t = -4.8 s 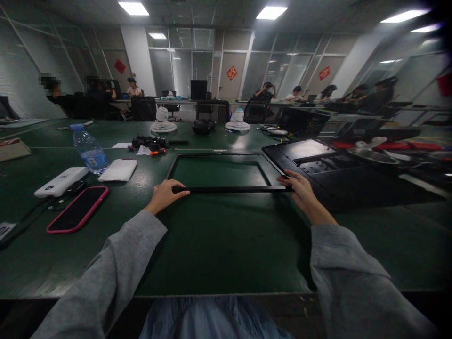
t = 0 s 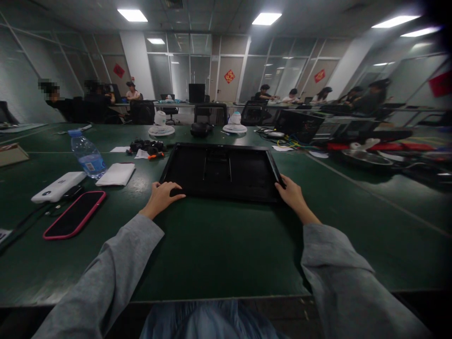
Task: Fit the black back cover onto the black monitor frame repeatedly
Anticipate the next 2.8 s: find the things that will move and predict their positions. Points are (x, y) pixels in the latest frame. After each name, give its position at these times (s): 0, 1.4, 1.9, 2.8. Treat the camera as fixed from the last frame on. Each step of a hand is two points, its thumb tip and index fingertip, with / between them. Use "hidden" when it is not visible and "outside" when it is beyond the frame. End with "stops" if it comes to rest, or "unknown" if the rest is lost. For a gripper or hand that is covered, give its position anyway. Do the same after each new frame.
left hand: (185, 194)/(181, 190) (162, 182)/(162, 178) (161, 181)/(160, 179) (161, 181)/(158, 178)

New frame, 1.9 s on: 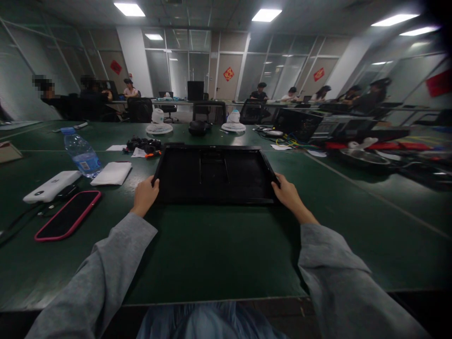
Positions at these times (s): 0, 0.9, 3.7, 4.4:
black monitor frame: (215, 173) (215, 174) (298, 142) (227, 156)
black monitor back cover: (215, 174) (215, 175) (324, 169) (324, 169)
left hand: (158, 180)/(157, 178) (158, 181)/(155, 177) (150, 177)/(148, 176) (160, 174)/(153, 166)
right hand: (272, 183)/(272, 173) (270, 183)/(272, 174) (313, 170)/(340, 154) (292, 170)/(302, 156)

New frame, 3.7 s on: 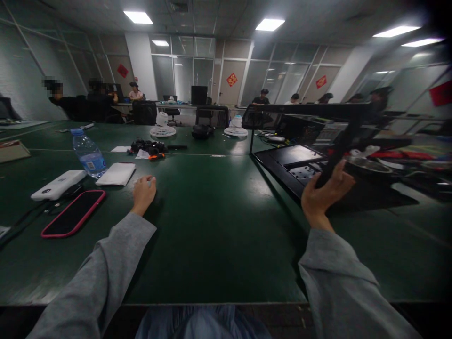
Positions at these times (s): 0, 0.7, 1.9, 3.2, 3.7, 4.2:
black monitor frame: (300, 149) (229, 160) (216, 184) (215, 186) (217, 185) (219, 183)
left hand: (153, 179)/(151, 177) (164, 176)/(157, 168) (162, 186)/(161, 184) (163, 186)/(161, 183) (168, 185)/(169, 180) (185, 202)/(183, 194)
right hand: (314, 177)/(341, 162) (293, 176)/(304, 163) (271, 190)/(268, 182) unknown

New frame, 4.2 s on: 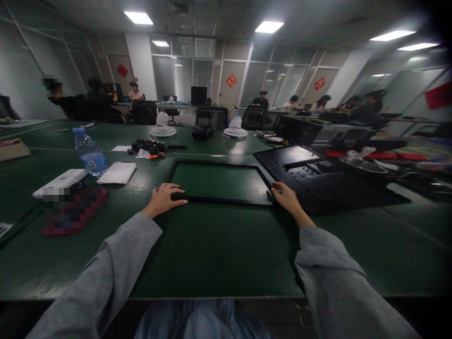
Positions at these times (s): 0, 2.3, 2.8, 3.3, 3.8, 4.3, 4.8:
black monitor frame: (219, 183) (221, 145) (228, 149) (226, 164) (228, 172) (229, 172) (223, 175)
black monitor back cover: (322, 175) hidden (244, 171) (228, 174) (228, 174) (228, 174) (224, 176)
left hand: (185, 201)/(184, 193) (175, 179)/(171, 178) (177, 181)/(172, 179) (184, 188)/(179, 184) (188, 192)/(185, 186) (191, 194)/(186, 190) (189, 201)/(181, 196)

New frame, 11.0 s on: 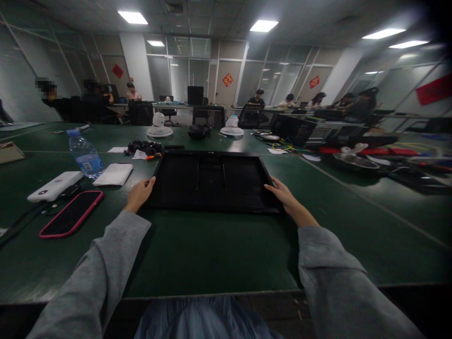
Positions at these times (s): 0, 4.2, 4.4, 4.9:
black monitor frame: (212, 180) (229, 156) (230, 159) (219, 175)
black monitor back cover: (212, 180) (331, 178) stops
left hand: (154, 178)/(152, 185) (157, 175)/(152, 169) (162, 178)/(158, 172) (163, 184)/(160, 182)
right hand: (264, 185)/(264, 174) (295, 173)/(311, 159) (290, 175)/(302, 163) (275, 185)/(279, 177)

